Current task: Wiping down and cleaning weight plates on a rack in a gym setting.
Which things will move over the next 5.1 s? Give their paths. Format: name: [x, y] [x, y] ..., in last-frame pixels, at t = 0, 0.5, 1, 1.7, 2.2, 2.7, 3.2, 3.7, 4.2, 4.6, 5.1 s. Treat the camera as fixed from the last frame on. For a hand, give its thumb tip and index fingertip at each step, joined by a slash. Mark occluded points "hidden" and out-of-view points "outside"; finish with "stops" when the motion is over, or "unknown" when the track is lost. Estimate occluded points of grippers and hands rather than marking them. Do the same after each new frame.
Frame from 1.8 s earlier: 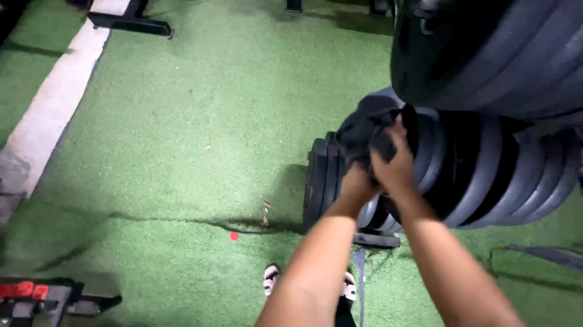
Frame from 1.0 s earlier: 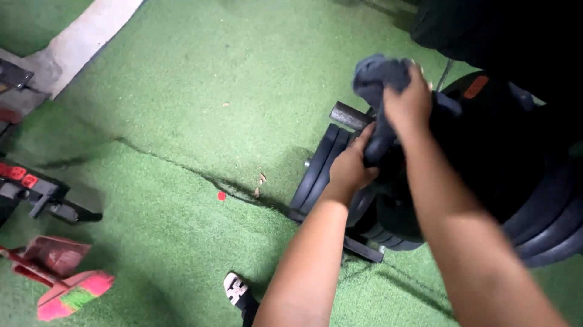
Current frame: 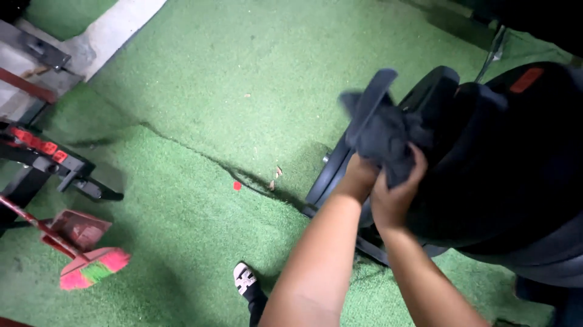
dark gray cloth: [384, 134] [435, 99] [398, 113] [403, 111] [375, 128] [415, 201] [413, 115] [423, 99] [416, 118] [405, 105] [387, 159]
black 5 kg weight plate with red labels: [419, 114] [421, 116] [422, 112] [423, 113] [431, 111] [442, 108] [437, 103] [431, 104] [427, 109] [416, 108] [406, 108]
left hand: [390, 161]/[388, 141] [389, 173]/[391, 122] [389, 170]/[387, 144] [388, 177]/[389, 140] [372, 150]/[363, 137] [427, 133]/[425, 90] [402, 147]/[400, 133] [392, 151]/[391, 122] [399, 157]/[392, 137] [395, 156]/[382, 133] [379, 147]/[373, 129]
right hand: [388, 159]/[413, 138] [436, 114]/[466, 109] [438, 100]/[469, 89] [429, 98]/[459, 60] [380, 160]/[408, 133] [390, 194]/[414, 183] [403, 115]/[435, 79] [413, 96]/[478, 59] [410, 108]/[446, 96] [406, 84]/[437, 78] [384, 161]/[406, 152]

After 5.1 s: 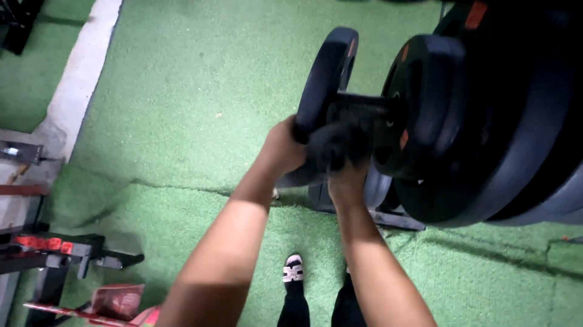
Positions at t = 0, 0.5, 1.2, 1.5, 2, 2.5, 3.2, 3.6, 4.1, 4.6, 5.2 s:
dark gray cloth: [335, 145] [347, 142] [329, 145] [386, 79] [359, 32] [357, 88] [349, 42] [343, 67] [362, 33] [341, 117] [318, 165]
black 5 kg weight plate with red labels: [326, 91] [330, 82] [327, 84] [329, 77] [327, 81] [330, 79] [319, 83] [315, 81] [325, 84] [322, 82] [323, 87]
left hand: [316, 141]/[305, 124] [325, 133]/[312, 119] [320, 137]/[316, 124] [328, 139]/[316, 118] [327, 139]/[317, 104] [324, 146]/[299, 85] [347, 110]/[296, 57] [336, 96]/[295, 53] [340, 106]/[309, 56] [339, 105]/[306, 61] [337, 107]/[309, 63]
right hand: [333, 149]/[351, 131] [328, 148]/[331, 135] [335, 154]/[329, 143] [401, 88]/[447, 64] [372, 53]/[377, 37] [382, 66]/[407, 43] [352, 51]/[368, 26] [338, 84]/[342, 61] [361, 46]/[382, 9] [336, 69]/[342, 52] [325, 175]/[335, 158]

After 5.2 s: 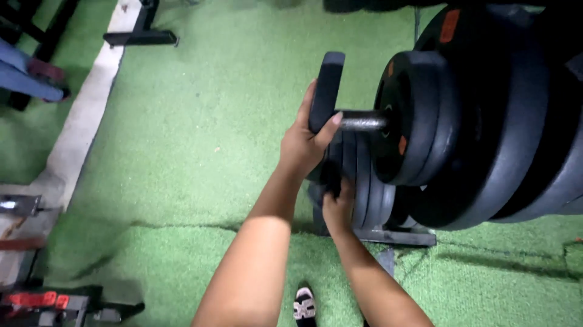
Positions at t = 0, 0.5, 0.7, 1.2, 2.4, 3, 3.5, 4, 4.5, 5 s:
dark gray cloth: [325, 180] [326, 175] [326, 174] hidden outside hidden outside hidden hidden outside
black 5 kg weight plate with red labels: [326, 102] [329, 104] [322, 103] [318, 110] outside outside outside outside outside outside
left hand: [341, 119]/[312, 80] [346, 131]/[310, 85] [341, 123]/[304, 77] [320, 125]/[303, 89] outside outside outside outside outside outside
right hand: [333, 190]/[341, 172] [338, 126]/[319, 122] [343, 133]/[320, 128] [320, 149]/[309, 141] outside unknown

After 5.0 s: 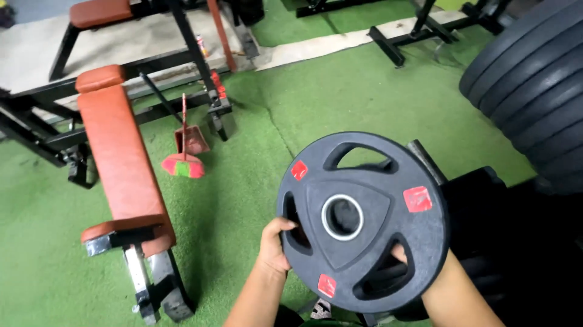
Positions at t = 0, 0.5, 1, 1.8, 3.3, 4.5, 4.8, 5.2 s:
dark gray cloth: [351, 213] [434, 189] [423, 171] [455, 251] outside outside outside outside
black 5 kg weight plate with red labels: [355, 220] [355, 227] [337, 221] [358, 268] outside outside outside outside
left hand: [291, 223]/[310, 208] [290, 231]/[300, 221] [280, 233]/[295, 209] [293, 240]/[303, 234] outside outside outside outside
right hand: [401, 193]/[376, 181] [440, 187]/[408, 181] [418, 192]/[395, 171] [438, 259]/[417, 247] outside outside outside outside

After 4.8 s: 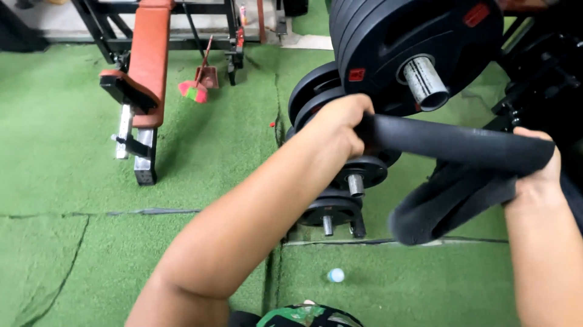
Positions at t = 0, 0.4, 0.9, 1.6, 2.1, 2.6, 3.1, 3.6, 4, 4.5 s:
dark gray cloth: [451, 202] [459, 189] [472, 179] [464, 168] [454, 152] [455, 144] [430, 105] [409, 88] [464, 97] [377, 137]
black 5 kg weight plate with red labels: [451, 144] [458, 123] [460, 117] [462, 102] [436, 101] [440, 91] [424, 84] [423, 85] [415, 91] [418, 83]
left hand: [376, 108]/[377, 109] [385, 96]/[384, 101] [387, 96]/[391, 103] [398, 86]/[400, 93] [424, 58]/[388, 76] [402, 102]/[351, 47] [356, 94]/[340, 54] [354, 96]/[341, 55] [356, 93]/[337, 55] [361, 87]/[330, 61]
right hand: [524, 130]/[497, 132] outside/[563, 107] [555, 112]/[537, 112] [527, 85]/[512, 88] [502, 98]/[482, 103] [466, 122]/[490, 113] [400, 92]/[415, 56] [414, 83]/[401, 77] [482, 69]/[492, 64] [374, 131]/[405, 127]

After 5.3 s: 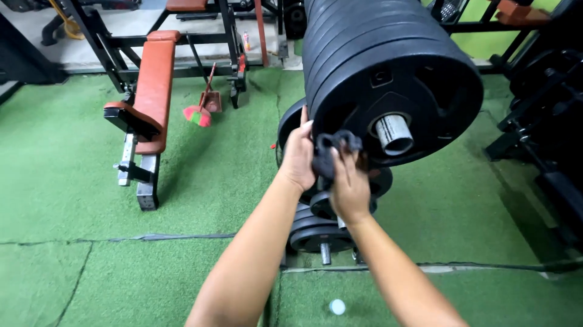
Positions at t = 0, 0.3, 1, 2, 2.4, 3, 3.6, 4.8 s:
dark gray cloth: [332, 154] [381, 195] [363, 140] [359, 159] [374, 173] [407, 156] [342, 160] [368, 180]
black 5 kg weight plate with red labels: [396, 114] [389, 112] [379, 111] [378, 126] [380, 124] [382, 128] [398, 121] [389, 115]
left hand: [308, 125]/[308, 104] [322, 124]/[297, 109] [316, 128]/[288, 104] [351, 111]/[317, 52] [354, 98]/[332, 57] [358, 101]/[333, 61] [335, 105]/[327, 70] [328, 108]/[310, 73]
right hand: [341, 173]/[336, 150] [416, 186]/[434, 166] [369, 121]/[357, 113] [393, 110]/[411, 89] [412, 157]/[425, 141] [397, 153]/[417, 128] [334, 162]/[362, 140] [363, 181]/[383, 163]

